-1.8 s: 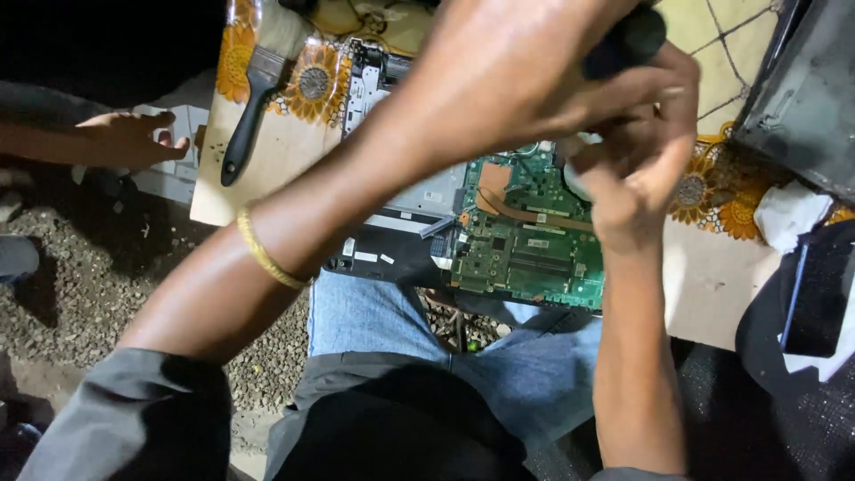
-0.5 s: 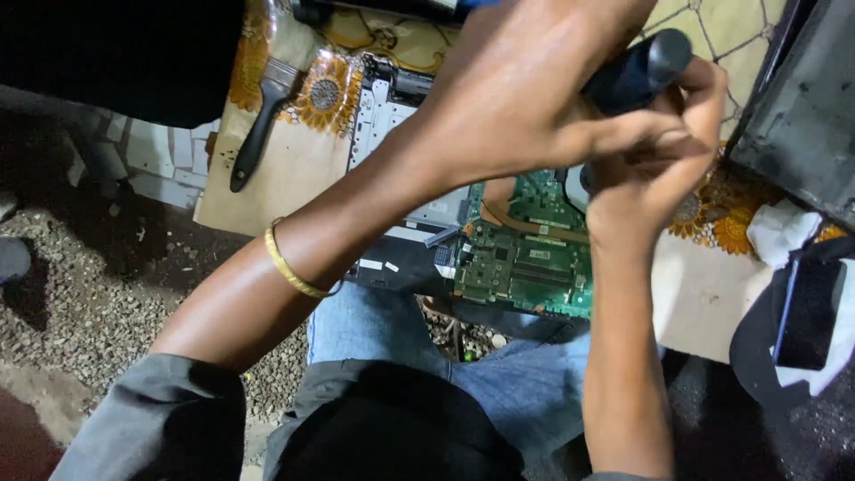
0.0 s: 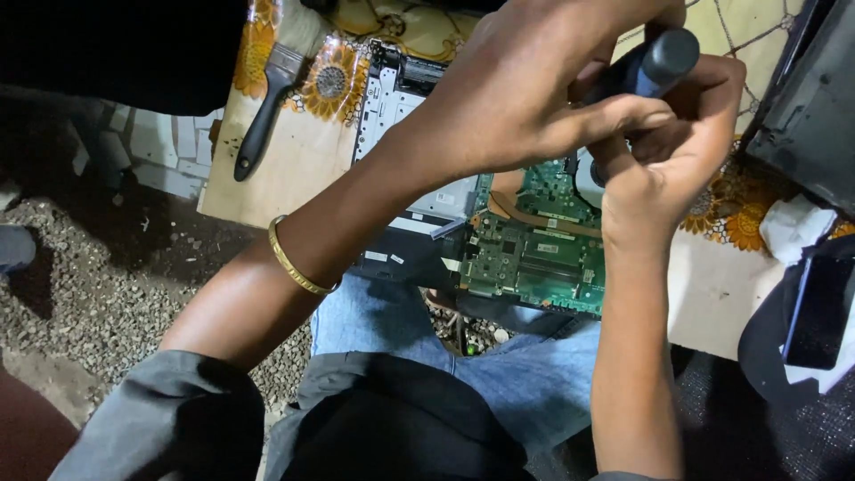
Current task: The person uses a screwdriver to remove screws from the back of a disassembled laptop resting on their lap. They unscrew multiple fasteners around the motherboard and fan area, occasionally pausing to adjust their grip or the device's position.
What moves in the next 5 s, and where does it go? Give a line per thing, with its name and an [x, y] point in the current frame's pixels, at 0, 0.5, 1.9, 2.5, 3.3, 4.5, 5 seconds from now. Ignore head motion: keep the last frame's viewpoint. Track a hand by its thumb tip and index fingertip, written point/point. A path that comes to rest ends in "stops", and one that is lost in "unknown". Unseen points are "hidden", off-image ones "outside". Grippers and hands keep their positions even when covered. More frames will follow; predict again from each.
black-handled screwdriver: [647, 72] [651, 80] [632, 73] [646, 86] [639, 100] [618, 88] [624, 103]
left hand: [666, 112]/[660, 39] [689, 133]/[656, 58] [657, 127]/[698, 13] [649, 124]/[702, 17] [688, 171]/[674, 36] [664, 103]/[630, 63] [682, 96]/[637, 87]
right hand: [600, 103]/[665, 89] [602, 116]/[660, 105] [591, 123]/[609, 88] [610, 134]/[659, 74] [605, 119]/[719, 31] [575, 141]/[690, 43] [593, 127]/[640, 72]

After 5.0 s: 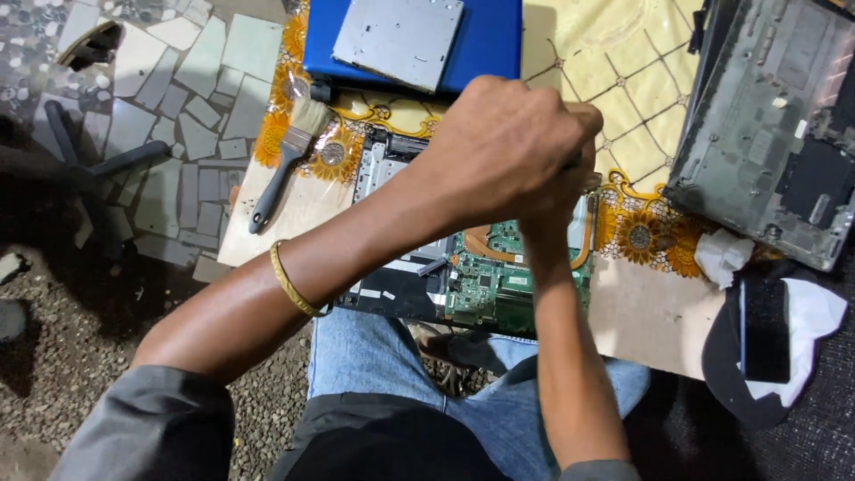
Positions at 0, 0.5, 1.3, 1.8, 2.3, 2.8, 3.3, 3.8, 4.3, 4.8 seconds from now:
black-handled screwdriver: [554, 159] [561, 168] hidden hidden hidden hidden hidden [583, 135] [572, 148] [614, 63]
left hand: [586, 152]/[558, 148] [552, 155]/[556, 162] [708, 203]/[702, 82] [725, 168]/[719, 28] [749, 152]/[725, 33] [781, 175]/[748, 74] [730, 136]/[708, 147] [621, 159]/[574, 110] [587, 169]/[579, 142] [633, 106]/[610, 48]
right hand: [532, 176]/[558, 138] [532, 186]/[550, 162] [543, 195]/[560, 173] [557, 190]/[576, 171] [562, 183]/[581, 165] [575, 191]/[593, 175] [570, 154]/[596, 132] [559, 166]/[585, 145] [534, 197]/[575, 118] [577, 183]/[588, 146]

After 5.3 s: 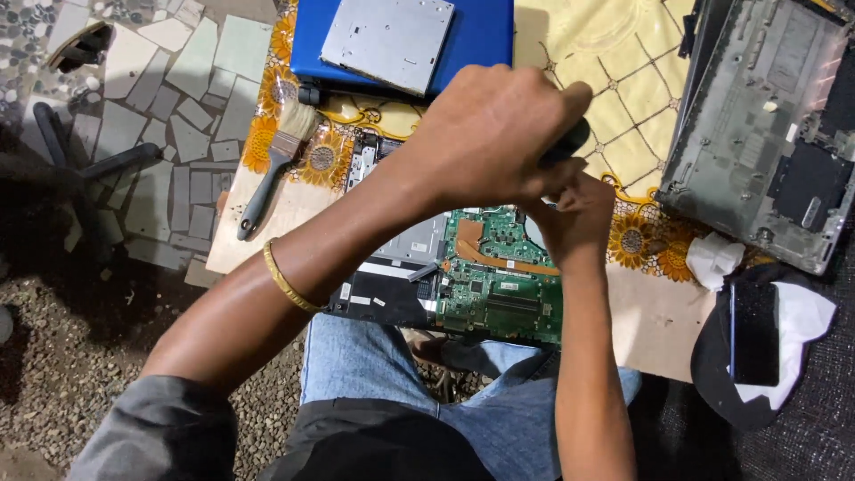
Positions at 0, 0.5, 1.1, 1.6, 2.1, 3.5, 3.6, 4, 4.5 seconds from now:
black-handled screwdriver: [566, 140] [550, 136] [548, 138] [554, 143] [569, 193] [546, 176] [547, 176] [545, 173] [540, 168]
left hand: [572, 164]/[548, 121] [563, 157]/[536, 122] [560, 157]/[535, 120] [566, 162]/[540, 124] [574, 215]/[550, 178] [553, 186]/[529, 162] [553, 187]/[529, 163] [551, 185]/[527, 164] [547, 177]/[522, 158]
right hand: [512, 188]/[543, 203] [507, 182]/[521, 189] [506, 182]/[518, 185] [509, 186]/[532, 202] [534, 217]/[555, 238] [514, 203]/[536, 221] [513, 204]/[537, 224] [513, 205]/[533, 221] [504, 202]/[521, 209]

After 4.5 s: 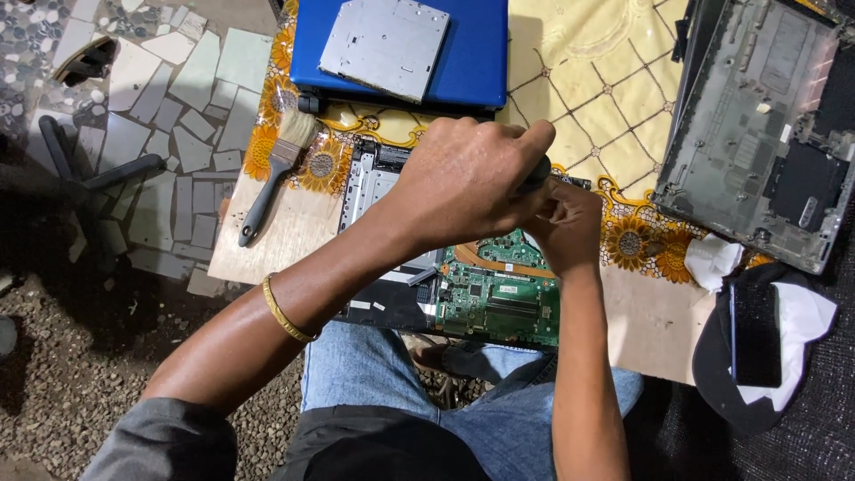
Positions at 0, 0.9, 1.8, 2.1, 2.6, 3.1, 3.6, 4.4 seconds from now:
black-handled screwdriver: [537, 171] [540, 171] [558, 129] [536, 138] [471, 140] [498, 150] [553, 175] [619, 214]
left hand: [544, 180]/[518, 161] [565, 198]/[537, 129] [570, 160]/[545, 105] [552, 179]/[521, 130] [493, 175]/[458, 127] [533, 180]/[496, 155] [577, 199]/[551, 182] [601, 246]/[575, 209]
right hand: [502, 205]/[519, 212] [506, 197]/[571, 133] [509, 209]/[516, 206] [496, 228]/[498, 216] [653, 265]/[662, 271] [614, 268]/[620, 260] [567, 257]/[587, 260] [620, 207]/[636, 196]

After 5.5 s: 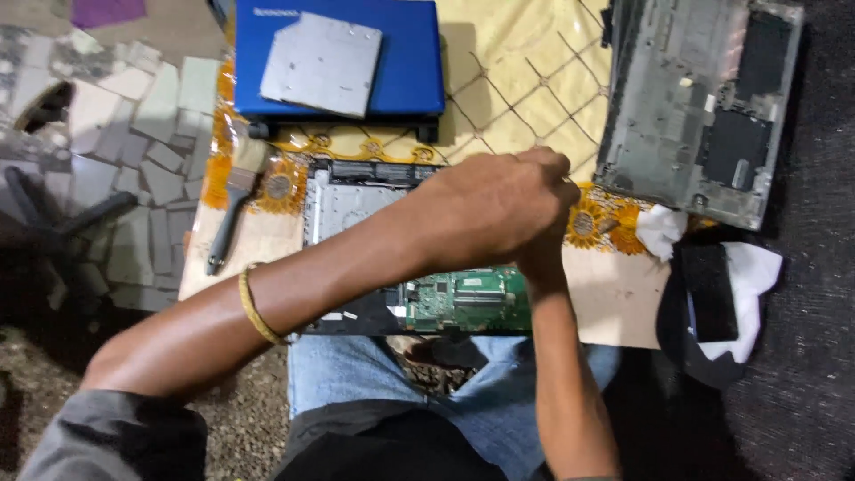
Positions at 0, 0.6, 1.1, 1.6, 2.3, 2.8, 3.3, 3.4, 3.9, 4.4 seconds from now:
black-handled screwdriver: hidden hidden [537, 206] hidden hidden hidden [549, 219] [541, 214] [545, 199] hidden
left hand: [538, 215]/[530, 219] [543, 189]/[544, 171] [566, 232]/[535, 174] [650, 282]/[668, 168] [653, 282]/[651, 203] [651, 281]/[671, 226] [557, 226]/[550, 225] [547, 217]/[550, 212] [568, 212]/[555, 175] [577, 201]/[564, 166]
right hand: [502, 191]/[575, 135] [521, 218]/[556, 166] [517, 225]/[567, 179] [518, 212]/[565, 144] [504, 240]/[534, 195] [507, 219]/[546, 157] [507, 237]/[549, 166] [510, 245]/[551, 174] [521, 244]/[552, 191] [524, 224]/[569, 184]

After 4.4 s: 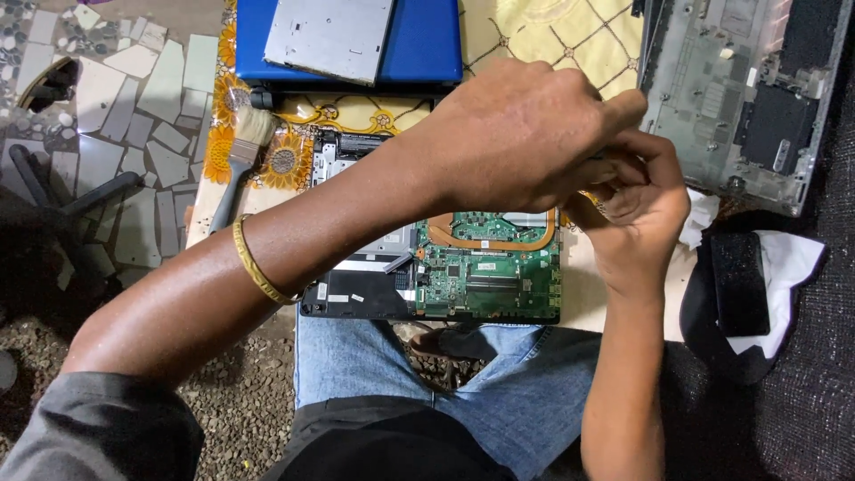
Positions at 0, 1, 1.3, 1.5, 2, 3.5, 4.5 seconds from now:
black-handled screwdriver: hidden hidden hidden hidden [565, 168] [587, 184] [628, 157]
left hand: [617, 163]/[603, 121] [599, 165]/[595, 131] [599, 170]/[599, 133] [617, 186]/[617, 145] [581, 186]/[583, 153] [617, 227]/[577, 155] [620, 176]/[633, 115]
right hand: [552, 192]/[606, 145] [550, 190]/[591, 155] [552, 196]/[597, 159] [567, 206]/[599, 167] [552, 216]/[583, 135] [547, 211]/[557, 191] [529, 231]/[524, 244]

